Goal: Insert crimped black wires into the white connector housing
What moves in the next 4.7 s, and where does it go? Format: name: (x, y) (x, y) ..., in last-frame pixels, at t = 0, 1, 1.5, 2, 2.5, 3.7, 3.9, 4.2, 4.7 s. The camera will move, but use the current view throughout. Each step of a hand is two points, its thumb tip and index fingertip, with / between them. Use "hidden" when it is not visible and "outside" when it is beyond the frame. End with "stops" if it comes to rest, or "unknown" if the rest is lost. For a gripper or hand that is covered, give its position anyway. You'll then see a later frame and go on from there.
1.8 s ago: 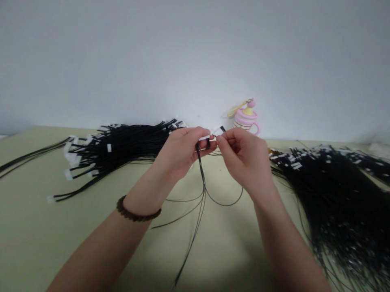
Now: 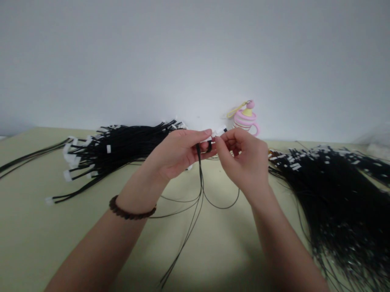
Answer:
black wire harness with white connectors: (207, 142) (179, 119) (191, 126) (197, 135) (193, 130) (205, 138) stops
left hand: (216, 132)/(208, 146) (184, 110)/(178, 114) (193, 116)/(189, 121) (204, 125)/(199, 134) (199, 122)/(195, 127) (213, 129)/(205, 143) (214, 128)/(205, 143) (214, 129)/(204, 141) (215, 130)/(207, 143)
right hand: (220, 140)/(219, 146) (235, 162)/(234, 174) (226, 146)/(225, 155) (237, 140)/(233, 139) (240, 142)/(239, 126) (201, 160)/(200, 168) (203, 159)/(201, 168) (204, 159)/(202, 168) (204, 156)/(202, 169)

